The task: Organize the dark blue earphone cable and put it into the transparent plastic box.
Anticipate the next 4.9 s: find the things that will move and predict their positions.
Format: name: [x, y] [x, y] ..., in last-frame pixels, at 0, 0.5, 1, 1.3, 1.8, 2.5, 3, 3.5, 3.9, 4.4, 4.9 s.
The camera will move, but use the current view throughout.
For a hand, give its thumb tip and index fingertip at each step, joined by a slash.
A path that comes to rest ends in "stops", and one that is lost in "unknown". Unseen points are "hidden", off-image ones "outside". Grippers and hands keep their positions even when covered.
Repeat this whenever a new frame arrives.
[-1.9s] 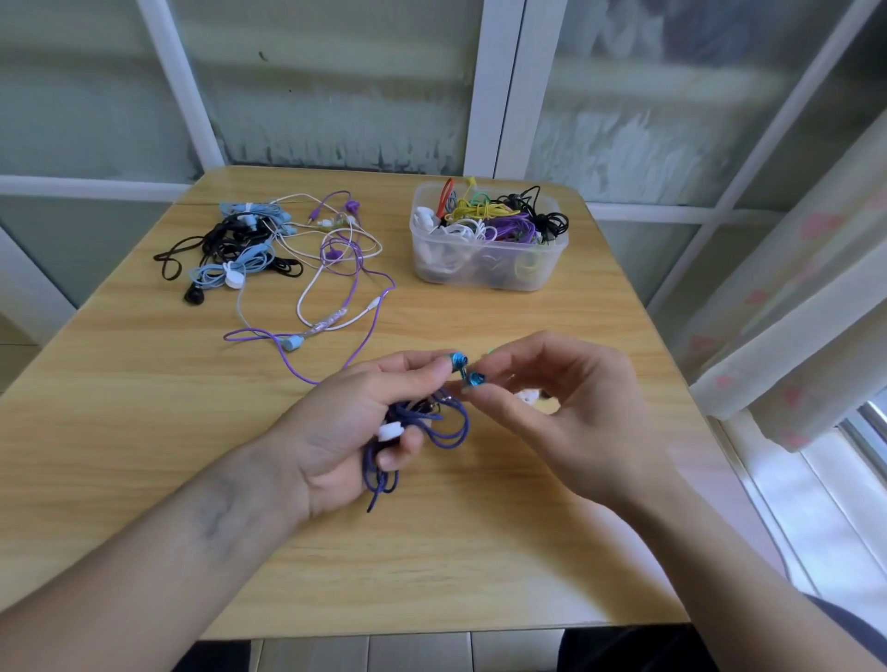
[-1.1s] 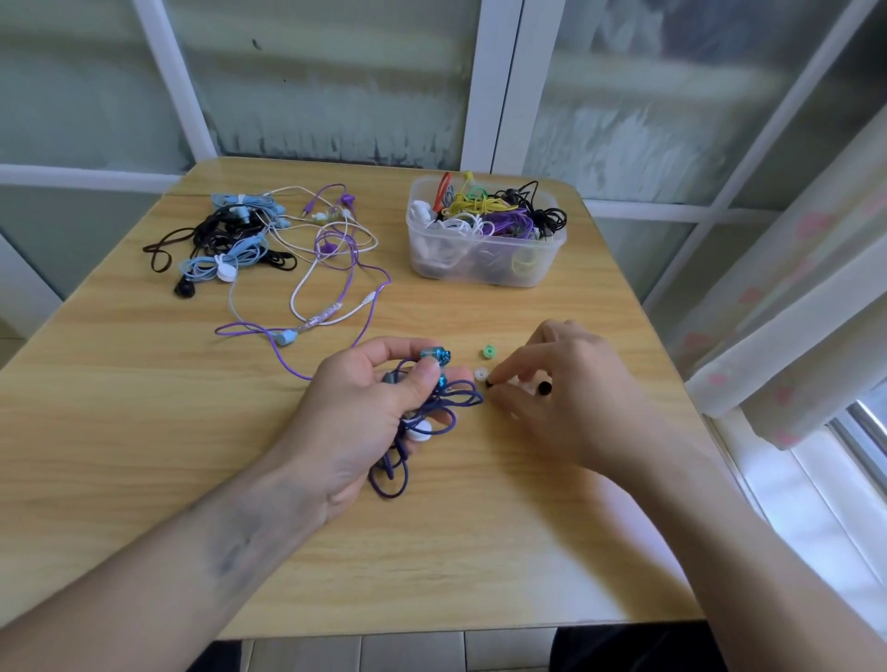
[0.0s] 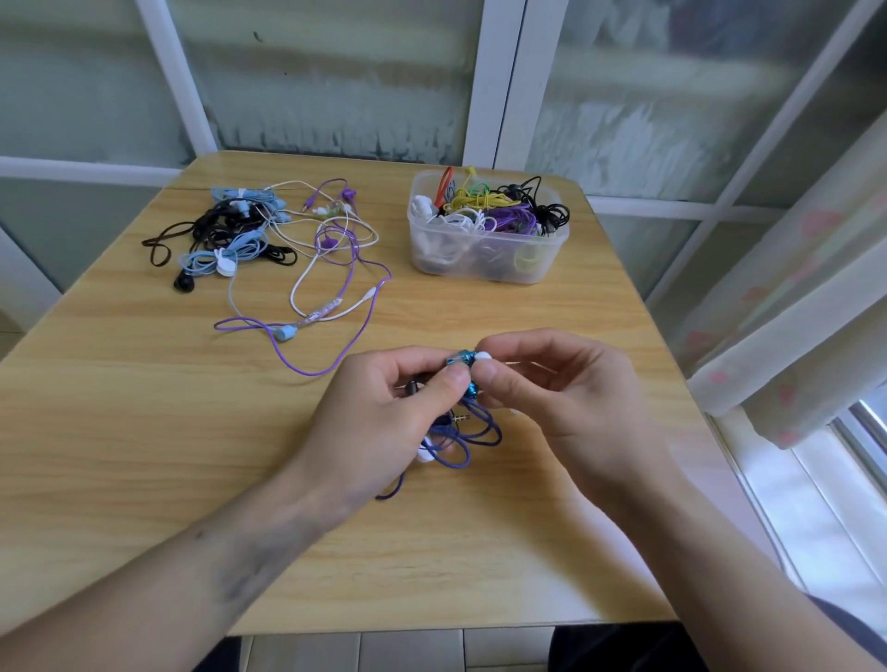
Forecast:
dark blue earphones: [446, 420] [443, 423] [433, 431] [430, 433] [432, 438] [431, 445] [430, 446] [437, 444] [436, 408] [435, 417] [433, 423]
white silicone ear tip: [482, 358] [485, 353] [479, 366] [479, 368] [485, 390] [484, 407] [475, 398] [470, 389] [473, 376] [486, 362] [481, 381]
left hand: [462, 366]/[483, 363] [459, 369]/[484, 357] [464, 380]/[480, 375] [457, 378]/[474, 361] [466, 389]/[484, 373] [462, 403]/[486, 389] [458, 395]/[478, 384] [451, 385]/[465, 375] [434, 354]/[455, 369] [453, 367]/[466, 352] [457, 379]/[466, 369]
right hand: [482, 372]/[482, 353] [488, 369]/[481, 351] [476, 387]/[479, 362] [491, 377]/[477, 367] [496, 406]/[478, 389] [505, 432]/[483, 412] [474, 410]/[486, 398] [475, 396]/[466, 383] [483, 393]/[448, 383] [489, 378]/[486, 358] [488, 396]/[487, 375]

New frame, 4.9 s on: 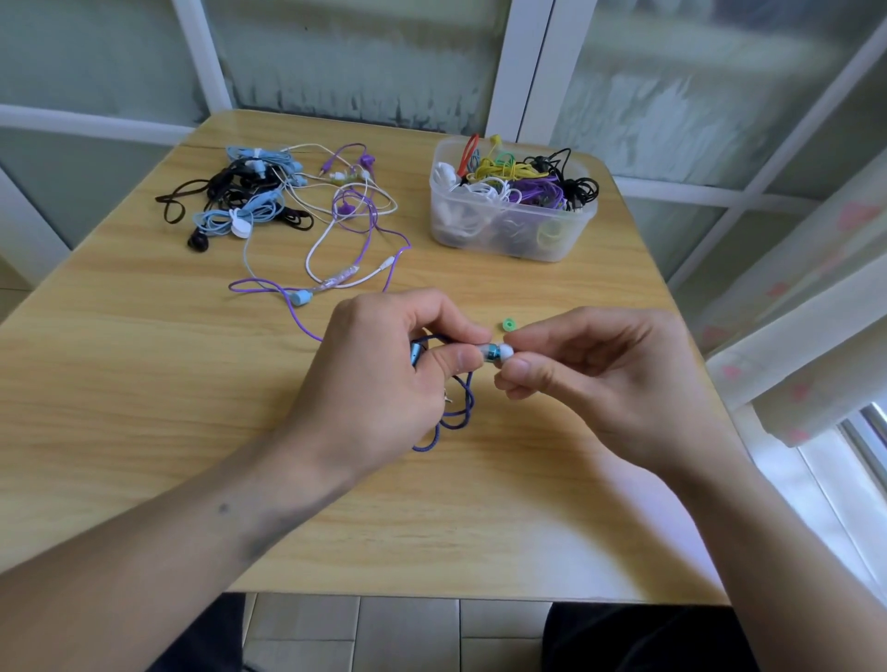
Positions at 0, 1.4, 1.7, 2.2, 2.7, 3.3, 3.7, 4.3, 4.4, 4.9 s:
dark blue earphones: [452, 394] [462, 386] [456, 387] [444, 417] [453, 393] [454, 370] [452, 379] [446, 398] [447, 404] [441, 407]
white silicone ear tip: [504, 353] [505, 363] [494, 354] [499, 346] [477, 326] [492, 321] [493, 326] [492, 341] stops
left hand: [478, 351]/[489, 340] [468, 338]/[496, 353] [465, 345]/[482, 348] [474, 350]/[476, 350] [449, 330]/[465, 328] [457, 312]/[474, 312] [467, 324]/[475, 320] [467, 342]/[475, 338] stops
right hand: [512, 368]/[510, 348] [516, 379]/[488, 369] [503, 369]/[484, 363] [505, 343]/[493, 335] [481, 338]/[471, 338] [492, 337]/[489, 308] [495, 337]/[492, 319] [488, 356]/[487, 319] [487, 357]/[484, 329] [499, 363]/[494, 333]

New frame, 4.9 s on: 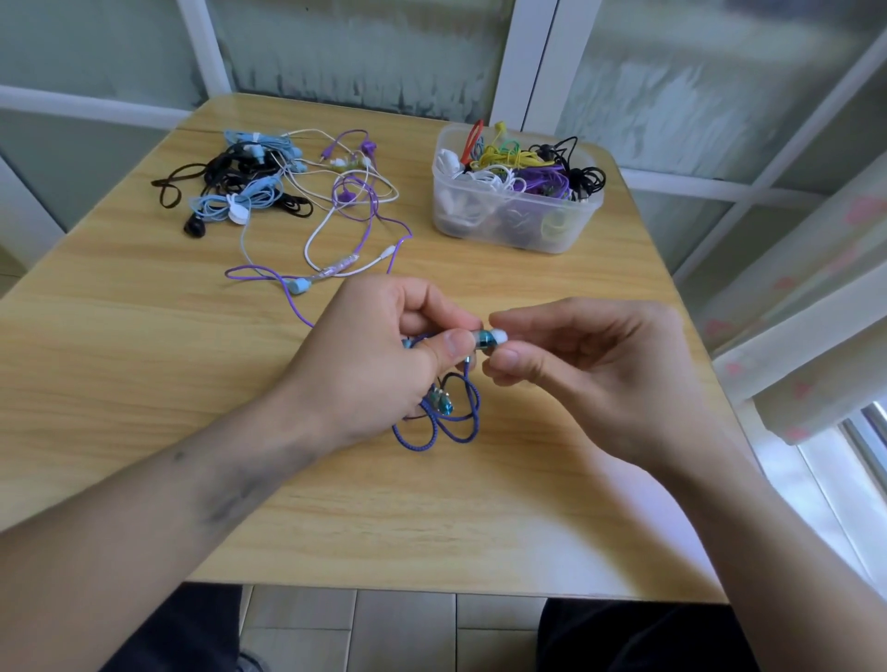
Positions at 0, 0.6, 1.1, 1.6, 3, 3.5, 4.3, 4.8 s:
dark blue earphones: [441, 399] [441, 402] [446, 413] [449, 422] [453, 391] [448, 398] [446, 399] [431, 391]
white silicone ear tip: [499, 337] [496, 342] [499, 361] [499, 361] hidden hidden [492, 331] [468, 319]
left hand: [470, 335]/[478, 332] [468, 340]/[476, 338] [473, 361]/[486, 352] [476, 358]/[486, 355] [437, 335]/[468, 355] [457, 329]/[464, 328] [468, 330]/[469, 325] [454, 328]/[470, 317]
right hand: [501, 355]/[497, 324] [504, 358]/[496, 339] [513, 366]/[492, 357] [507, 367]/[496, 359] [503, 373]/[485, 375] [477, 340]/[461, 307] [498, 338]/[487, 331] [556, 345]/[560, 341]

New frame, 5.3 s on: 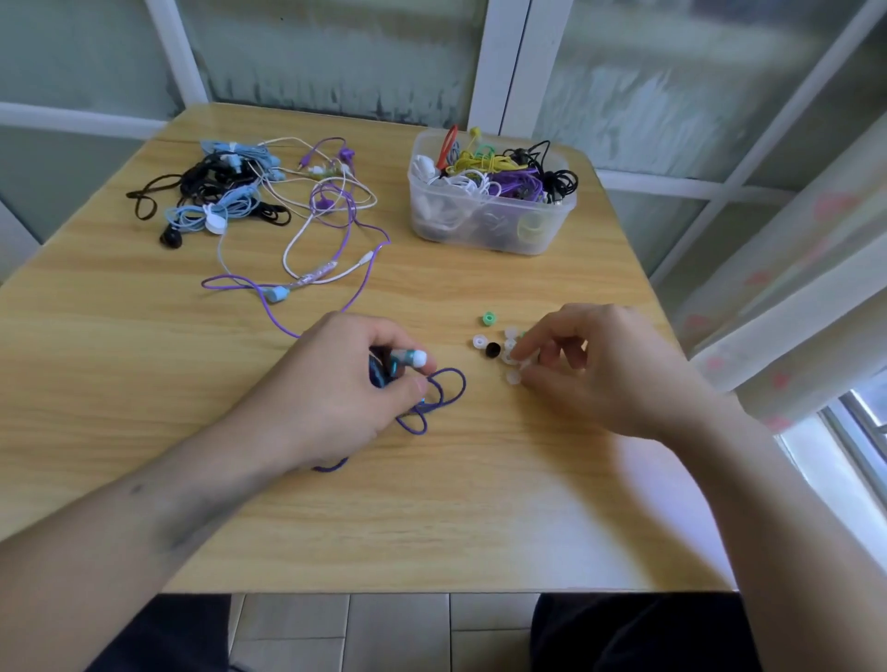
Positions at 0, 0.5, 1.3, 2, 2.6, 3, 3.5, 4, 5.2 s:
dark blue earphones: [413, 392] [384, 393] [404, 365] [403, 378] [409, 385] [402, 386] [405, 408] [406, 424] [415, 422]
white silicone ear tip: [419, 358] [377, 337] hidden hidden hidden hidden hidden hidden hidden
white silicone ear tip: [524, 363] [511, 329] hidden hidden hidden [472, 332] [472, 348] [480, 370] [474, 342]
left hand: [430, 381]/[435, 365] [410, 359]/[418, 349] [412, 321]/[446, 317] [440, 336]/[453, 332] [453, 350]/[459, 327] [455, 338]/[461, 313] [464, 353]/[471, 335] [468, 374]/[474, 356] [493, 383]/[468, 347]
right hand: [524, 372]/[517, 364] [512, 337]/[517, 328] [448, 345]/[459, 352] [484, 326]/[469, 340] [482, 331]/[474, 338] [485, 340]/[476, 329] [487, 357]/[470, 347] [490, 381]/[477, 368] [474, 358]/[467, 336]

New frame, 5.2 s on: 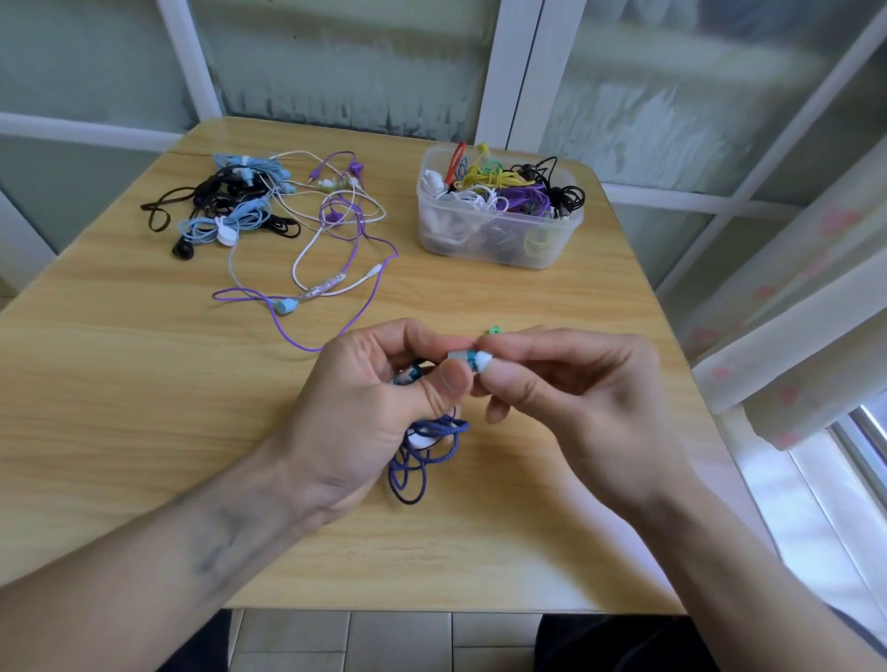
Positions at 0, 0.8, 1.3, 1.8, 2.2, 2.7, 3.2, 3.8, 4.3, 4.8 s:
dark blue earphones: [423, 439] [427, 421] [420, 406] [412, 400] [398, 401] [403, 409] [398, 408] [409, 399] [419, 410] [468, 174]
white silicone ear tip: [482, 360] [477, 359] [471, 362] [473, 333] [474, 338] [478, 348] [480, 346] [481, 343] [496, 352] hidden
left hand: [501, 401]/[476, 364] [474, 366]/[465, 348] [460, 369]/[446, 363] [470, 346]/[460, 330] [461, 341]/[469, 333] [467, 352]/[469, 339] [465, 351]/[460, 356] [477, 344]/[474, 342] [478, 360]/[481, 350] [465, 112]/[479, 116]
right hand: [483, 376]/[476, 354] [483, 365]/[481, 357] [470, 380]/[438, 369] [476, 350]/[461, 323] [474, 348]/[471, 332] [478, 361]/[476, 339] [467, 363]/[462, 341] [476, 359]/[470, 327] [511, 366]/[488, 360] [538, 268]/[534, 262]

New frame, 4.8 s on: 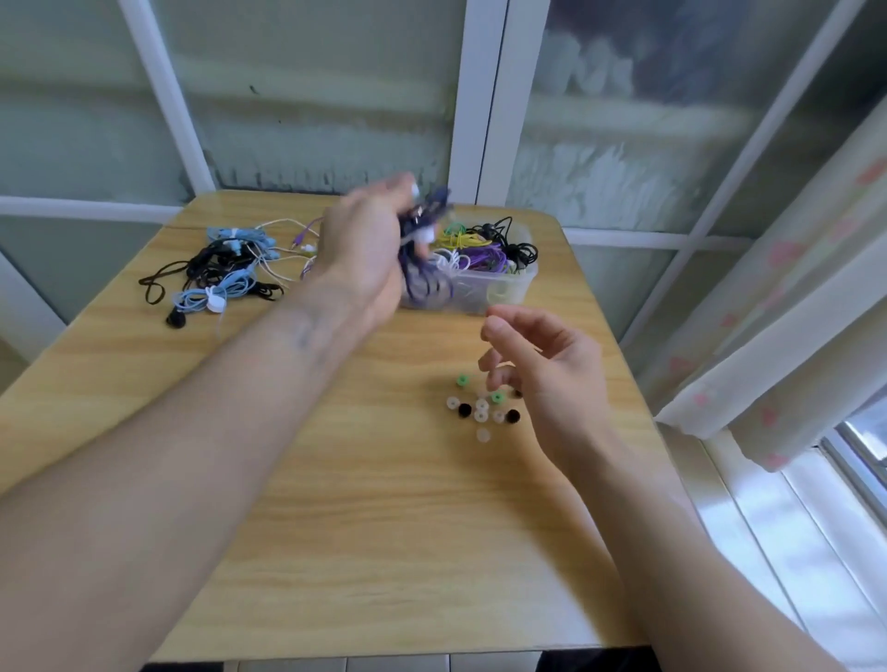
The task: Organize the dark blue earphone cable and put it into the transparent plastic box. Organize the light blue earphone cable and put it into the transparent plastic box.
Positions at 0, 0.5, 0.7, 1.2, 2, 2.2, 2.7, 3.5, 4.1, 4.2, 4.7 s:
dark blue earphones: [423, 247] [439, 237] [445, 234] [432, 236] [419, 231] stops
light blue earphones: [216, 292] [216, 292] [216, 292] [216, 292] [216, 292] [216, 292] [214, 294] [180, 200] [310, 349] [321, 367] [332, 407]
purple earphones: [301, 247] [301, 247] [301, 247] [301, 247] [301, 247] [325, 317] [273, 316] stops
left hand: [416, 196]/[427, 200] [441, 220]/[437, 225] [438, 208]/[418, 242] [424, 241]/[424, 229] [340, 316]/[305, 326] [304, 416]/[286, 353] [190, 288]/[203, 259] [206, 224]/[150, 189] [329, 343]/[335, 337] [335, 361]/[343, 364] [377, 445]/[374, 455]
right hand: [487, 326]/[485, 319] [510, 313]/[508, 313] [502, 319]/[500, 320] [485, 335]/[485, 335] [463, 353]/[462, 357] [459, 360]/[458, 364] [408, 391]/[404, 393] [413, 370]/[403, 369] [392, 387]/[382, 373] [382, 422]/[385, 362] [342, 474]/[325, 471]

